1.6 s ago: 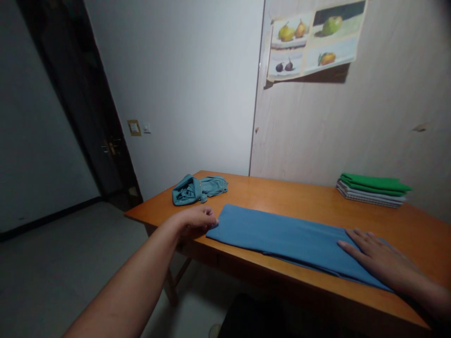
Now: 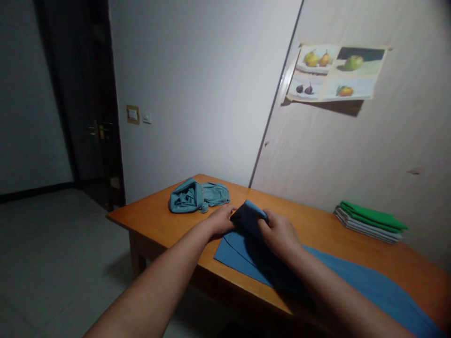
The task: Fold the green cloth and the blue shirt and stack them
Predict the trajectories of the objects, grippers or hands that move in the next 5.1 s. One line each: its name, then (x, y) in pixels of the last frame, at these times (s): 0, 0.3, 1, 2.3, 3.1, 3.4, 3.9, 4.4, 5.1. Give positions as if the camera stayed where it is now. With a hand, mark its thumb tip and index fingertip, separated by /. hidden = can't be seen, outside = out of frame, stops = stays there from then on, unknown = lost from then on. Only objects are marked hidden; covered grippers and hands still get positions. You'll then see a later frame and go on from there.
blue shirt: (324, 270) (325, 269) (317, 274) (313, 265) (313, 265) (313, 265) (313, 265) (304, 263) (296, 260)
right hand: (260, 219)/(259, 222) (259, 225)/(256, 226) (250, 264)/(237, 249) (307, 280)/(302, 254) (291, 254)/(294, 240) (315, 259)/(316, 247) (344, 267)/(349, 257) (396, 287)/(412, 299) (387, 281)/(392, 281)

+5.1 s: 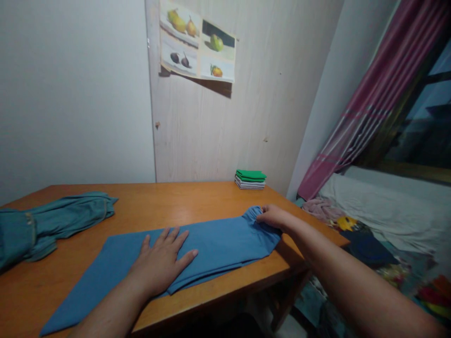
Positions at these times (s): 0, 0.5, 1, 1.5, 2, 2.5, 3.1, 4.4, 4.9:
blue shirt: (194, 252) (183, 257) (182, 257) (183, 258) (181, 259) (176, 258) (181, 251) stops
right hand: (257, 222)/(259, 221) (233, 232)/(231, 224) (231, 238)/(228, 232) (233, 211)/(233, 219) (210, 236)/(208, 228) (216, 223)/(213, 223) (211, 238)/(212, 226) (199, 255)/(205, 232) (198, 256)/(205, 231)

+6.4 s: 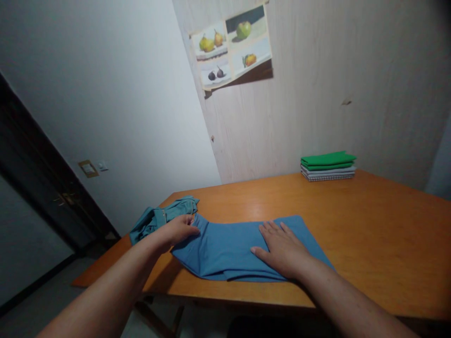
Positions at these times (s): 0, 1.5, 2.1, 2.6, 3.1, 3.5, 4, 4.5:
blue shirt: (247, 249) hidden (265, 247) (266, 248) (266, 247) (266, 247) (267, 249) (260, 249)

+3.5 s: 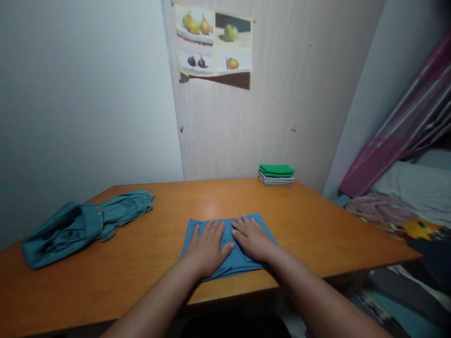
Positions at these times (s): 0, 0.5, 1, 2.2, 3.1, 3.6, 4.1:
left hand: (233, 245)/(225, 225) (216, 223)/(218, 216) (198, 215)/(202, 210) (228, 251)/(226, 231) (228, 254)/(226, 232) (233, 263)/(228, 227) (234, 264)/(226, 226)
right hand: (233, 231)/(231, 223) (261, 211)/(256, 219) (235, 245)/(239, 228) (256, 236)/(255, 238) (234, 230)/(234, 221) (231, 233)/(235, 223) (232, 235)/(239, 219)

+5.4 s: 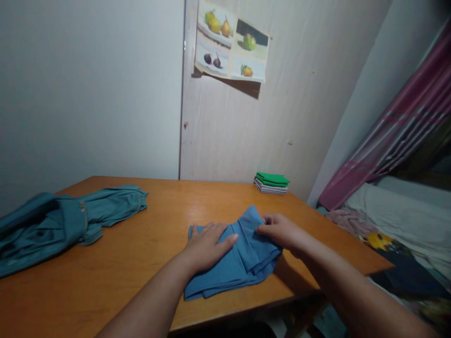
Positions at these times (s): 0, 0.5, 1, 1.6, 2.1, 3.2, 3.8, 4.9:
blue shirt: (233, 257) (215, 264) (209, 266) (222, 253) (244, 256) (240, 253) (241, 254) (243, 250)
right hand: (256, 233)/(260, 233) (218, 239)/(221, 238) (198, 251)/(200, 261) (245, 269)/(231, 252) (269, 244)/(257, 229) (240, 265)/(231, 252) (249, 284)/(231, 268) (296, 260)/(285, 254)

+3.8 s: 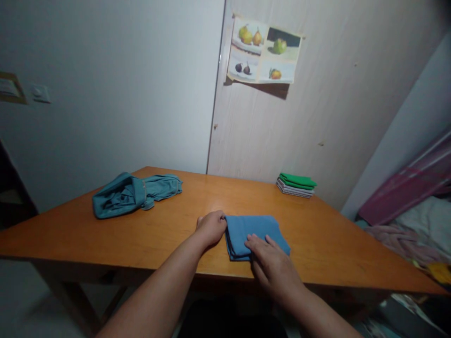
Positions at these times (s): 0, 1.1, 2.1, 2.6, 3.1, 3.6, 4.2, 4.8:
blue shirt: (254, 235) (252, 235) (254, 241) (252, 242) (258, 244) stops
left hand: (224, 222)/(226, 226) (250, 231)/(238, 215) (249, 236)/(245, 218) (255, 239)/(255, 219) (258, 241)/(257, 220) (261, 242)/(259, 220) (263, 244)/(262, 221) (263, 248)/(269, 228)
right hand: (259, 261)/(244, 245) (308, 252)/(297, 246) (287, 274)/(282, 273) (297, 246)/(289, 240) (284, 241)/(276, 236) (284, 242)/(282, 237) (283, 240)/(290, 248) (284, 244)/(284, 245)

